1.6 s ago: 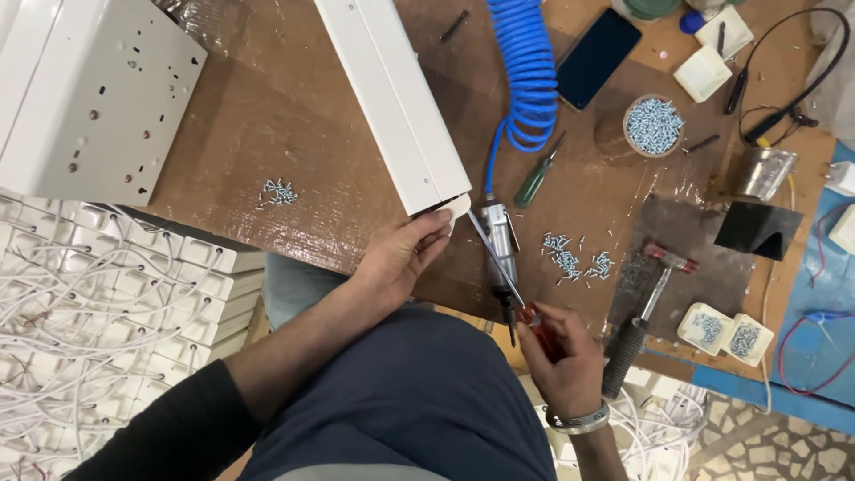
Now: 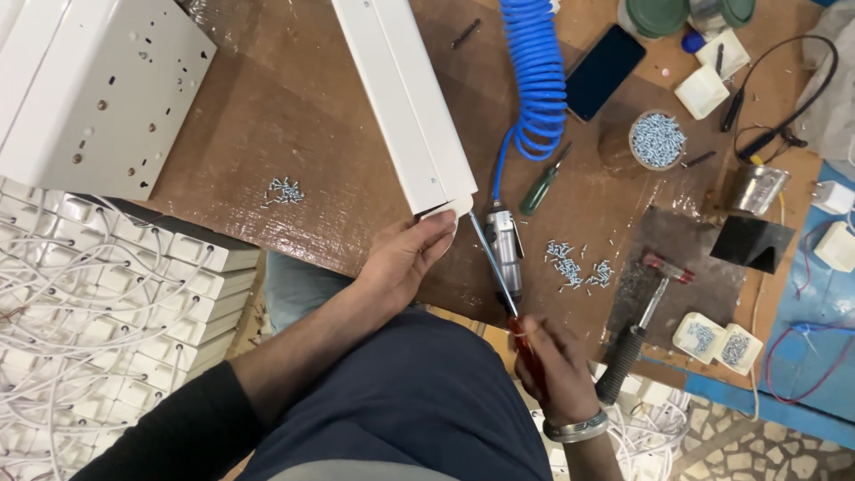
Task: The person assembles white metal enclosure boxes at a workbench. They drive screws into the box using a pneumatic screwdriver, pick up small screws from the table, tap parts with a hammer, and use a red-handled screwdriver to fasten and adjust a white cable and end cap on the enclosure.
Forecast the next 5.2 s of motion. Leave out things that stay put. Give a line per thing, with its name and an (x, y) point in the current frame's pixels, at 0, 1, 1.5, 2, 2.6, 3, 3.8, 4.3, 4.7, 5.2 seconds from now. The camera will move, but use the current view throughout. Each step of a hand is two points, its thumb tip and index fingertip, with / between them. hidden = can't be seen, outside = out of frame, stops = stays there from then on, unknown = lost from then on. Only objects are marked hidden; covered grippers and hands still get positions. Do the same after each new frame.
white metal enclosure box with end cap and cable: (405, 96) (413, 102) hidden hidden (404, 113) stops
red-handled screwdriver: (510, 305) (514, 305) (505, 304) (510, 307) (521, 306) (506, 333) (477, 342) (490, 337) (482, 337) (477, 337)
left hand: (442, 218)/(446, 213) (427, 30)/(400, 21) unknown
right hand: (531, 320)/(509, 333) (530, 325)/(511, 336) (513, 331)/(514, 323) (512, 327)/(510, 317) (516, 337)/(525, 315) (501, 363)/(513, 339) (479, 382)/(489, 348) (487, 376)/(497, 344) (484, 376)/(493, 342) (479, 372)/(487, 340)

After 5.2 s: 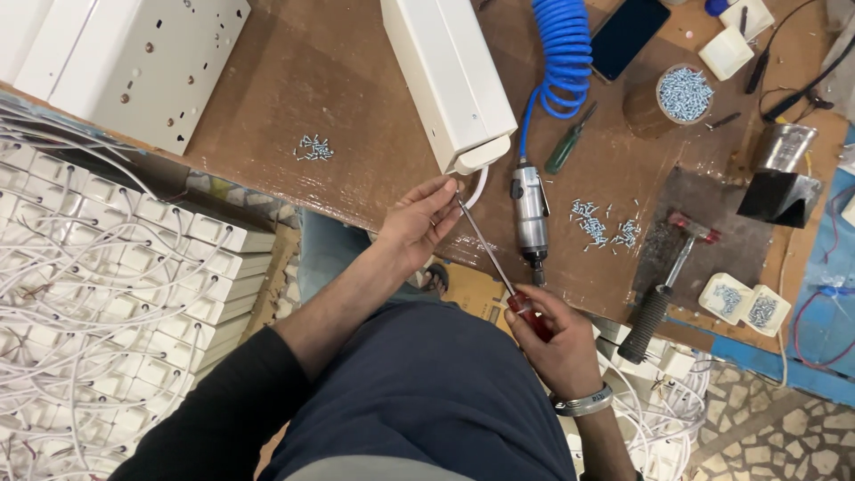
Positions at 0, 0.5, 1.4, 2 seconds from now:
white metal enclosure box with end cap and cable: (446, 69) (446, 69) (446, 69) (419, 50)
red-handled screwdriver: (508, 285) (508, 282) (506, 263) (496, 252)
left hand: (449, 186)/(451, 180) (449, 184)/(452, 178) (463, 153)/(469, 161) (458, 149)/(457, 158)
right hand: (510, 318)/(518, 289) (510, 316)/(514, 289) (504, 289)/(510, 270) (502, 272)/(502, 261)

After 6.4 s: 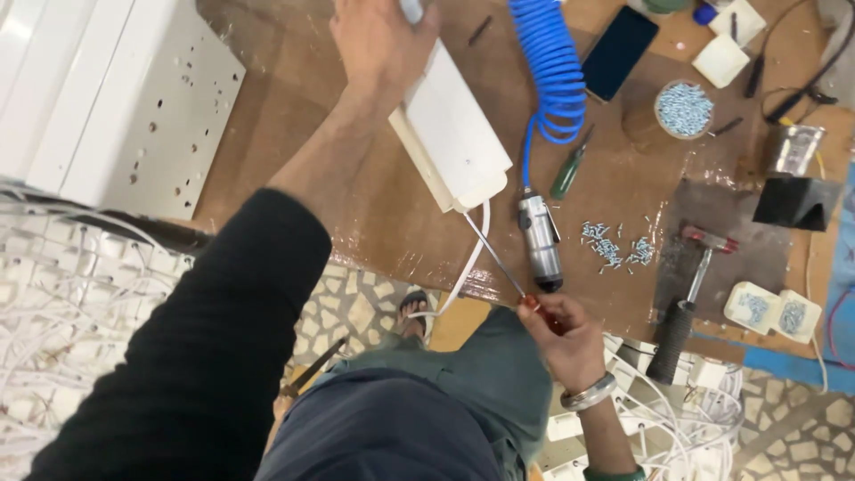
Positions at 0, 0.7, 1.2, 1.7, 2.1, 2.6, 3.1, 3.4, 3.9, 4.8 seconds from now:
white metal enclosure box with end cap and cable: hidden (417, 104) (398, 98) (408, 87) (405, 84) (390, 89) (378, 92) (380, 94) (383, 93) (373, 94)
red-handled screwdriver: (516, 286) (510, 289) (515, 262) (521, 252) (520, 247) (523, 244) (512, 249) (507, 254) (514, 253) (499, 265)
right hand: (523, 313)/(522, 308) (512, 317)/(517, 307) (529, 286)/(536, 272) (533, 276)/(538, 264) (539, 276)/(539, 270) (543, 265)/(543, 262) (532, 264)/(522, 275) (526, 266)/(520, 265) (529, 271)/(521, 270) (518, 276)/(510, 283)

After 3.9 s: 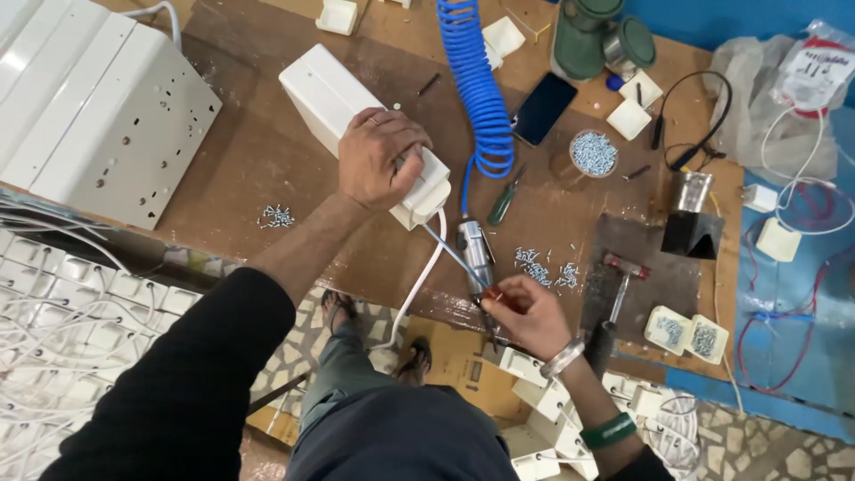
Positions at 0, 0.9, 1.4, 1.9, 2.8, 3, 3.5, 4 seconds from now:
red-handled screwdriver: (478, 281) (466, 293) (460, 292) (457, 293) (452, 291) stops
left hand: (417, 152)/(422, 145) (409, 165)/(414, 153) (404, 163)/(409, 150) (400, 163)/(407, 151) (396, 164)/(403, 147) (395, 162)/(402, 147) stops
right hand: (491, 297)/(485, 298) (482, 303)/(475, 311) (477, 304)/(468, 314) (471, 308)/(469, 307) (471, 306)/(461, 311) (472, 302)/(457, 317) (465, 308)/(460, 312) (445, 305)/(457, 302)

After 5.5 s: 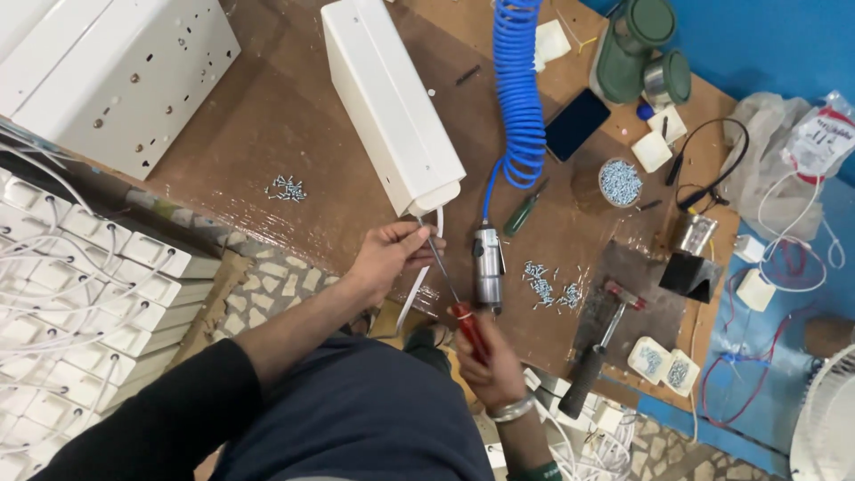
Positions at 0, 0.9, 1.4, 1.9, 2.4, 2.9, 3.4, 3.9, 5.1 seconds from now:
left hand: (424, 227)/(434, 231) (415, 220)/(428, 222) (414, 219)/(425, 217) (426, 214)/(418, 206) (423, 219)/(421, 207) (421, 225)/(426, 231) (422, 230)/(426, 226) (418, 226)/(429, 221) (419, 230)/(425, 209)
right hand: (484, 314)/(460, 311) (453, 317)/(466, 298) (462, 312)/(458, 298) (445, 313)/(449, 301) (458, 315)/(437, 303) (454, 319)/(463, 299) (467, 315)/(443, 308) (463, 317)/(436, 313) (481, 309)/(457, 304)

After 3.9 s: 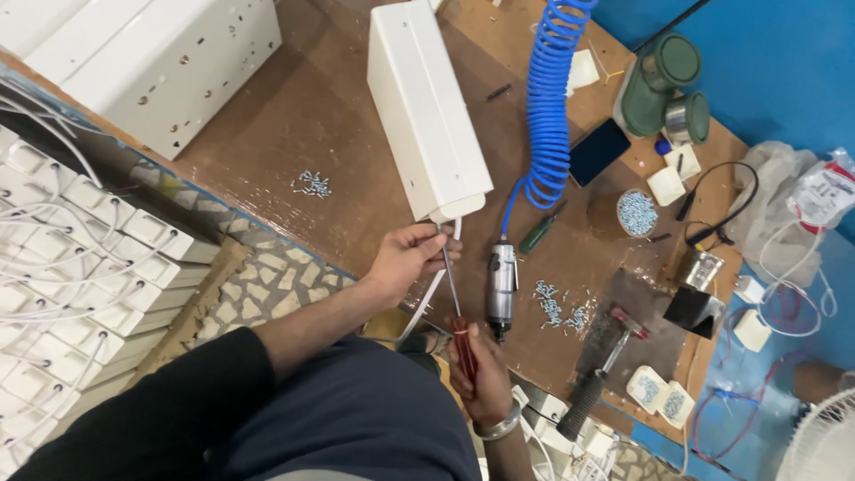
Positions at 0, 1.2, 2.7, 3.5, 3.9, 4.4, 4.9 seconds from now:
right hand: (478, 333)/(449, 327) (495, 327)/(470, 320) (472, 331)/(478, 319) (492, 331)/(464, 328) (464, 325)/(476, 315) (472, 326)/(467, 317) (477, 332)/(459, 326)

